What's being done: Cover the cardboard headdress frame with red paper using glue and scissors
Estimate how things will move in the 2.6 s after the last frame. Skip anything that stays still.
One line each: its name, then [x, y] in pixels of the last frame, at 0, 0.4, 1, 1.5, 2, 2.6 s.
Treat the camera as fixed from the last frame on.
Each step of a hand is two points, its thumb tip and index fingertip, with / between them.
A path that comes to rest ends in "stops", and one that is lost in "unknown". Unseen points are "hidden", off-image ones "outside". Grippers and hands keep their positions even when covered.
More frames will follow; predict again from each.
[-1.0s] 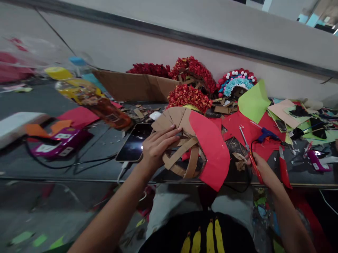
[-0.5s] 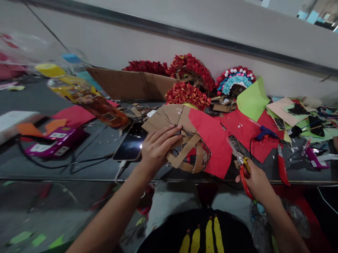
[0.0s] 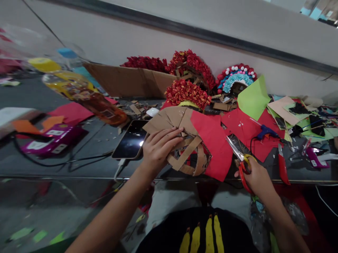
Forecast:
cardboard headdress frame with red paper: [192, 139] [192, 142] [192, 131] [192, 132] [197, 132] [197, 135]
scissors with red and yellow handles: [241, 158] [239, 159] [246, 152] [239, 162] [244, 121] [241, 122]
left hand: [178, 144]/[183, 141] [177, 145]/[182, 142] [177, 140]/[185, 124] [213, 156]/[212, 166] [198, 130]/[202, 121] [186, 153]/[198, 150]
right hand: [240, 168]/[241, 162] [240, 168]/[239, 161] [246, 160]/[250, 153] [241, 165]/[245, 160] [245, 127]/[247, 121] [236, 133]/[232, 126]

